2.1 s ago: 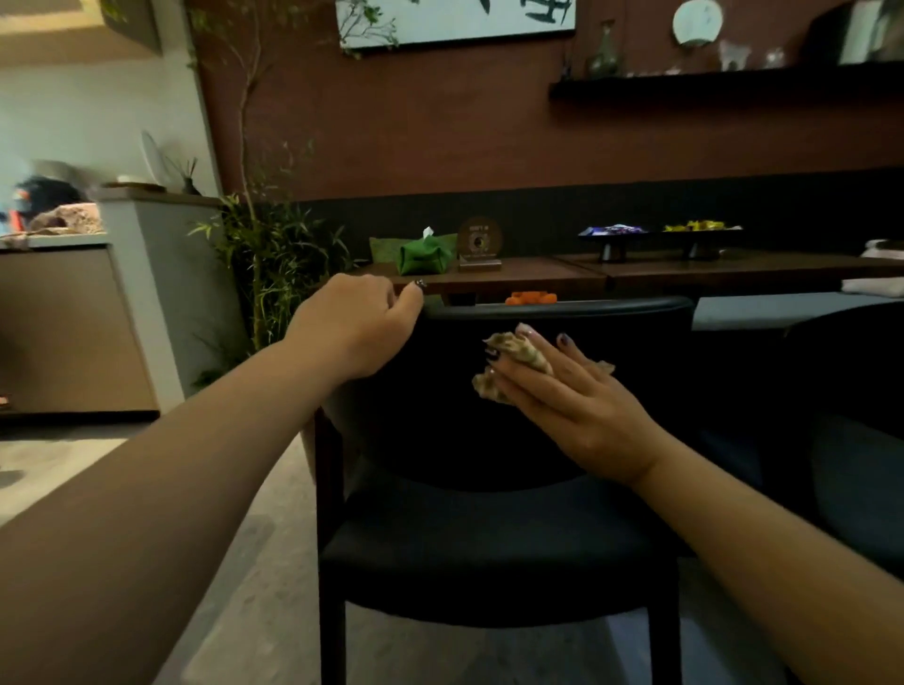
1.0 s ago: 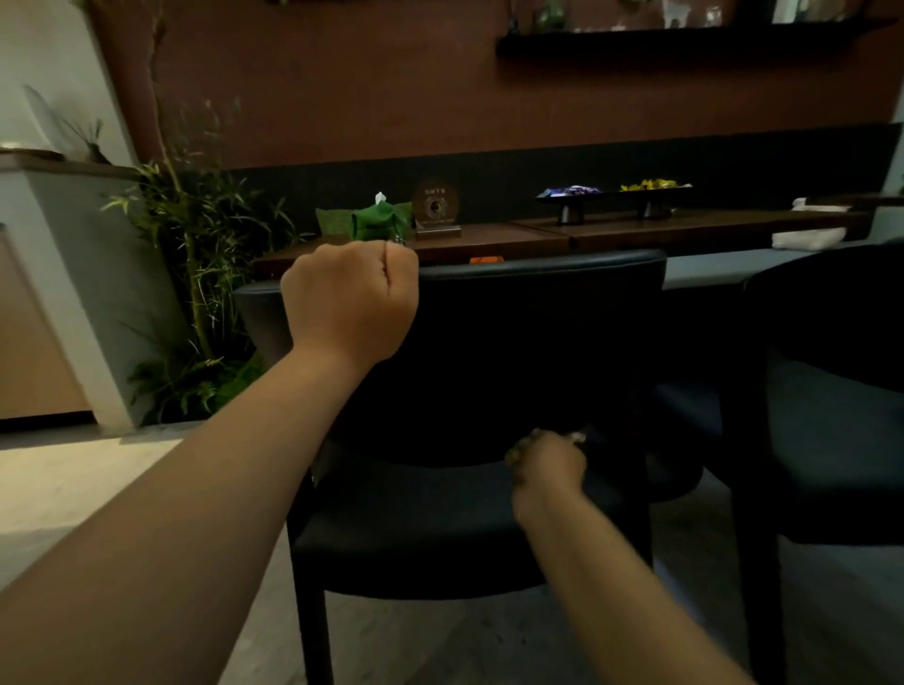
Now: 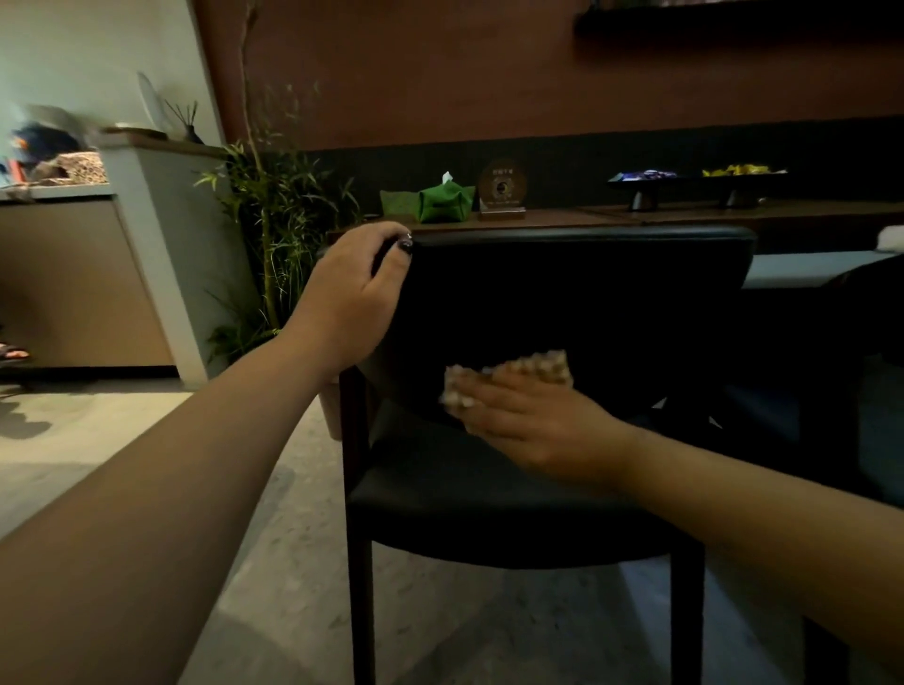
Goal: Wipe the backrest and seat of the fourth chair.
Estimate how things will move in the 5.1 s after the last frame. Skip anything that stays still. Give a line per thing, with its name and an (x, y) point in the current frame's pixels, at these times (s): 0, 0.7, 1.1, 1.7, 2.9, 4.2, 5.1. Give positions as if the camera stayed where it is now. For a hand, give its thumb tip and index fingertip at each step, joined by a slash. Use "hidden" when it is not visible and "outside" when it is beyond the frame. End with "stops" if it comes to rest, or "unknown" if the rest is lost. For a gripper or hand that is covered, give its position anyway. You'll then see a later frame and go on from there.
checkered cleaning cloth: (506, 380) (599, 301) (520, 474) (389, 473) (705, 519) (376, 500) (547, 540)
left hand: (398, 236)/(412, 227) (398, 240)/(406, 237) (397, 287)/(371, 224) (349, 542)/(344, 525) (476, 518)/(446, 531) (284, 561)/(317, 570) (429, 541)/(429, 543)
right hand: (494, 416)/(461, 403) (593, 329)/(551, 299) (524, 500)/(484, 467) (374, 488)/(355, 462) (690, 538)/(683, 514) (373, 555)/(363, 539) (553, 589)/(536, 583)

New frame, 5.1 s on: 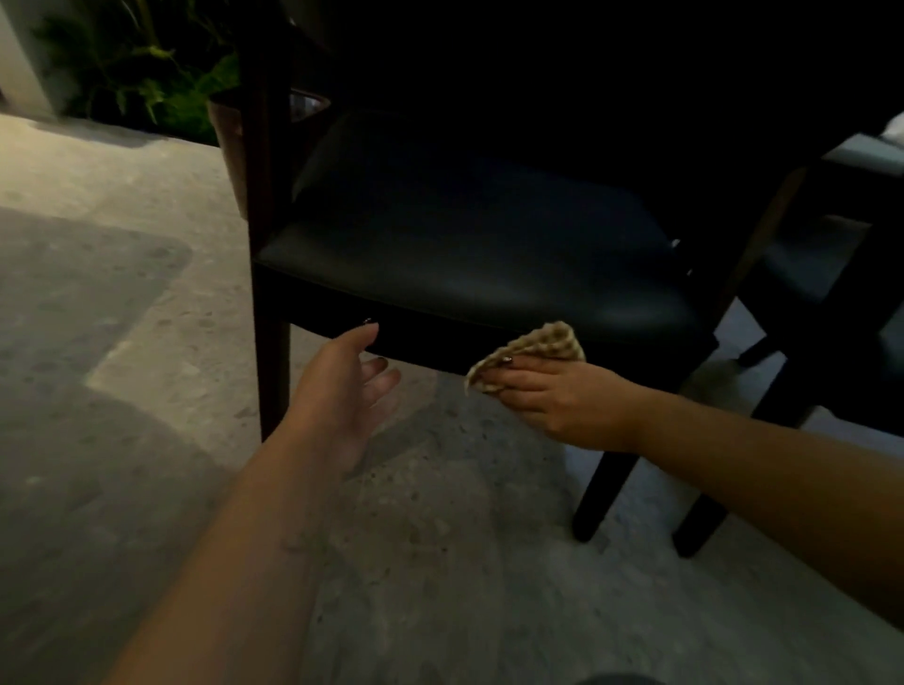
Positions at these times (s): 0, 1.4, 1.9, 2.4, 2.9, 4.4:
checkered cleaning cloth: (528, 353) (581, 347) (602, 305) (393, 227) (457, 251) outside
left hand: (375, 332)/(372, 337) (424, 305)/(446, 337) (421, 317)/(430, 344) (320, 315)/(345, 328) (350, 299)/(338, 313) outside
right hand: (525, 406)/(502, 398) (576, 344)/(588, 307) (585, 333)/(571, 294) (362, 245)/(333, 223) (442, 285)/(397, 254) outside

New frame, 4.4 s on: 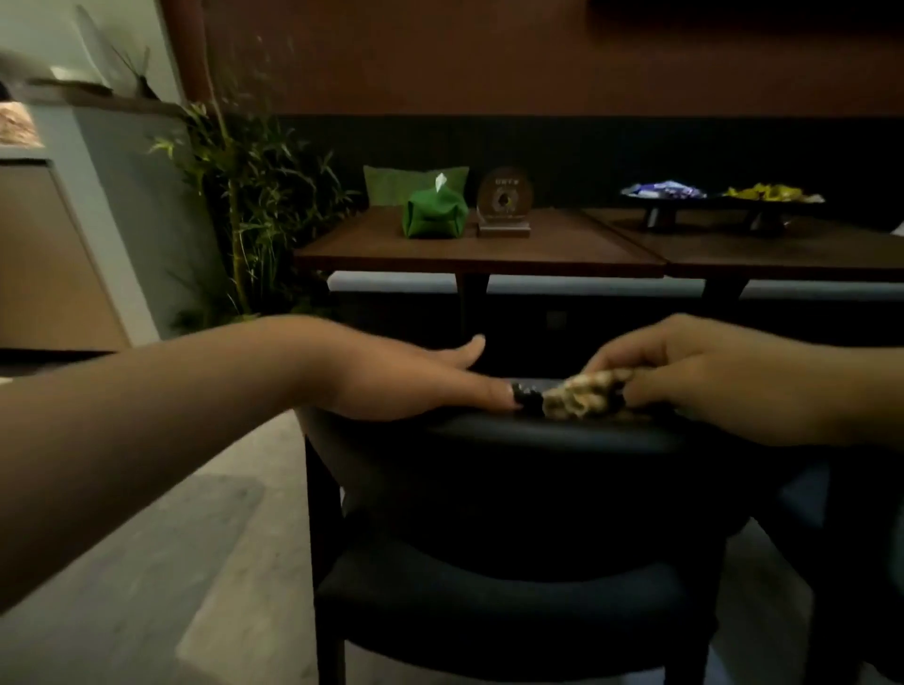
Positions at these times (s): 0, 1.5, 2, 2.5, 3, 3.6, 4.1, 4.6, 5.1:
checkered cleaning cloth: (585, 395) (595, 417) (598, 428) (380, 447) (368, 420) (389, 415) (381, 413) (419, 455) (453, 514)
left hand: (520, 385)/(488, 340) (473, 376)/(473, 337) (345, 350)/(312, 370) (351, 354)/(331, 369) (350, 349)/(330, 371) (349, 349)/(332, 375) (349, 351)/(332, 374) (350, 349)/(333, 377) (347, 352)/(310, 330)
right hand: (613, 393)/(574, 407) (630, 400)/(585, 407) (627, 422)/(578, 420) (388, 452)/(368, 462) (378, 425)/(357, 429) (409, 414)/(381, 429) (383, 422)/(376, 441) (404, 432)/(413, 459) (460, 502)/(465, 524)

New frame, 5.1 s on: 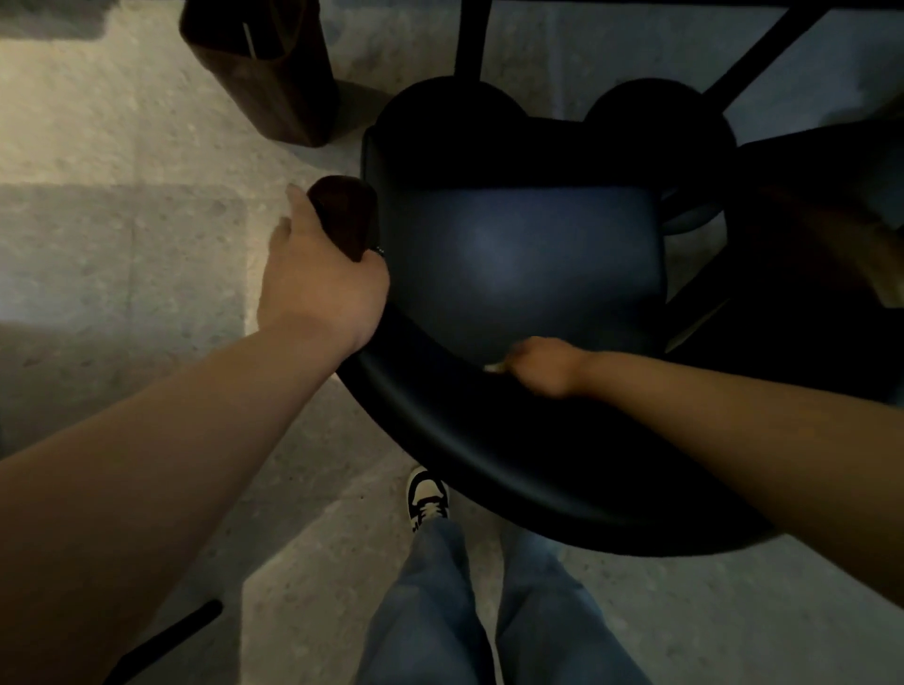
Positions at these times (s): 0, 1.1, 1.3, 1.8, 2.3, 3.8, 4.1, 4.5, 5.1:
checkered cleaning cloth: (496, 367) (773, 328) (773, 339) (715, 323) (678, 382) (421, 332) (482, 382) hidden hidden
left hand: (372, 244)/(297, 186) (439, 271)/(460, 276) (437, 269)/(465, 263) (435, 266)/(459, 261) (420, 264)/(448, 257) (404, 245)/(436, 242) (410, 241)/(439, 229) (405, 240)/(435, 223) (408, 253)/(435, 235)
right hand: (504, 366)/(504, 367) (802, 343)/(770, 337) (820, 326)/(768, 326) (723, 310)/(735, 308) (683, 379)/(672, 388) (430, 339)/(417, 353) (520, 401)/(494, 406) (391, 292)/(385, 310) (416, 321)/(412, 330)

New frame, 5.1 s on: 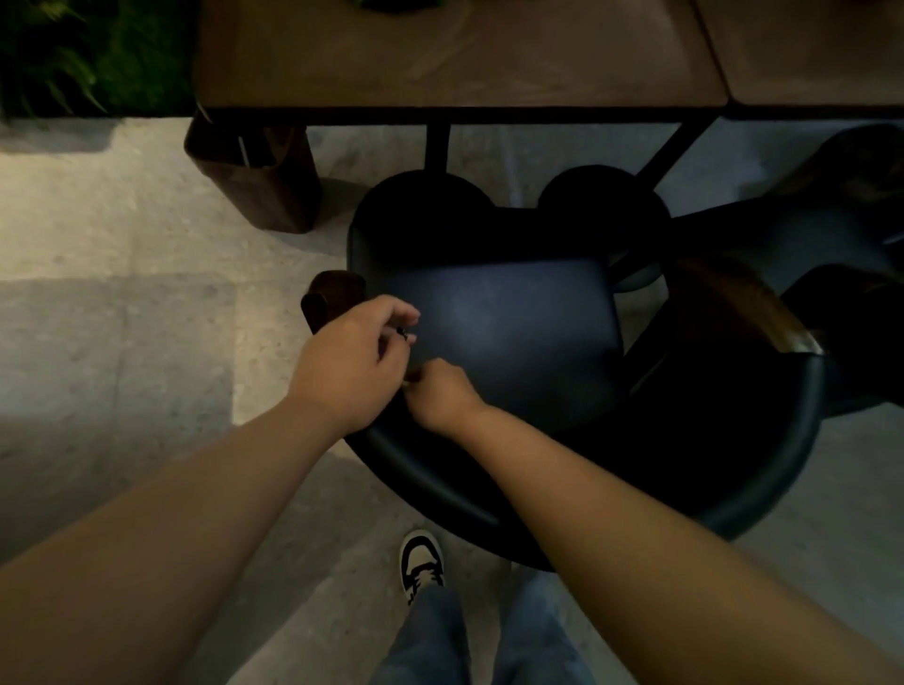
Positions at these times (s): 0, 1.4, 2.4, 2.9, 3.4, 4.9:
checkered cleaning cloth: hidden (717, 322) (789, 377) (831, 360) (686, 314) (645, 313)
black padded chair with wooden arms: (530, 395) (526, 381) (525, 447) (525, 395) stops
left hand: (397, 333)/(419, 317) (645, 342)/(604, 318) (710, 433)/(663, 445) (720, 452)/(710, 479) (611, 369)/(582, 340) (601, 392)/(575, 314)
right hand: (405, 387)/(402, 395) (740, 327)/(703, 310) (784, 399)/(781, 370) (838, 340)/(814, 339) (689, 295)/(699, 292) (641, 298)/(632, 308)

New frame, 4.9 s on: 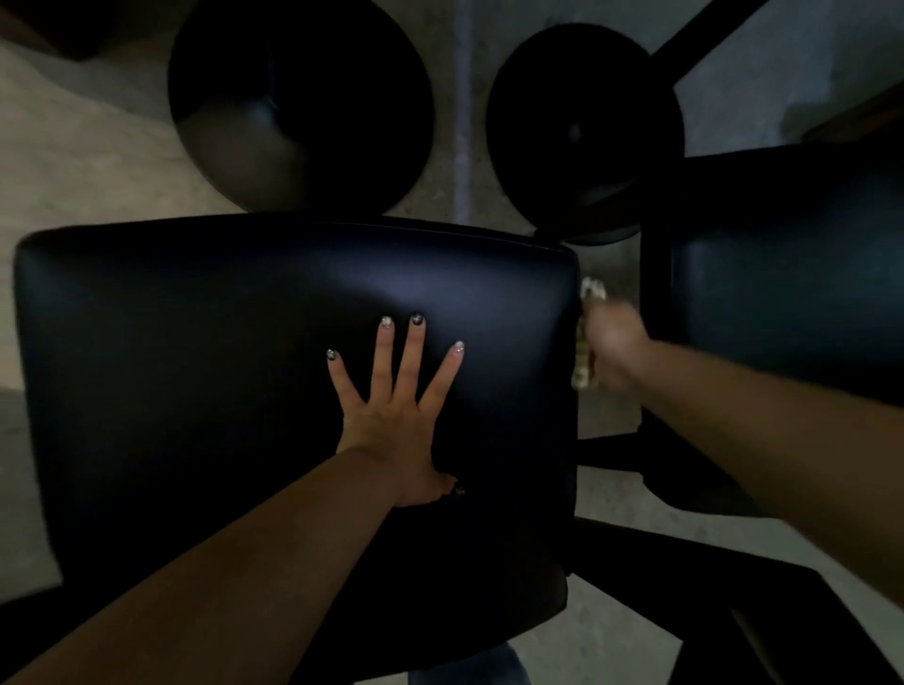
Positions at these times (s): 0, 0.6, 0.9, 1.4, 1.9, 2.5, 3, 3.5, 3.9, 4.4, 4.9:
checkered cleaning cloth: (588, 332) (328, 195) (110, 197) (43, 371) outside (63, 284) (119, 316) (326, 222) (410, 251) (491, 260) (528, 317)
left hand: (466, 483)/(448, 338) (324, 439)/(386, 369) (31, 402)/(84, 360) outside outside (24, 357)/(32, 300) (51, 399)/(18, 291) (128, 389)/(70, 241) (232, 397)/(201, 238) (272, 418)/(264, 245) (273, 412)/(246, 246)
right hand: (588, 303)/(569, 319) (326, 192)/(344, 208) (105, 191)/(141, 198) outside/(22, 427) outside (86, 367)/(50, 298) (141, 358)/(99, 315) (302, 263)/(308, 199) (390, 296)/(389, 228) (467, 297)/(472, 230) (484, 356)/(520, 298)

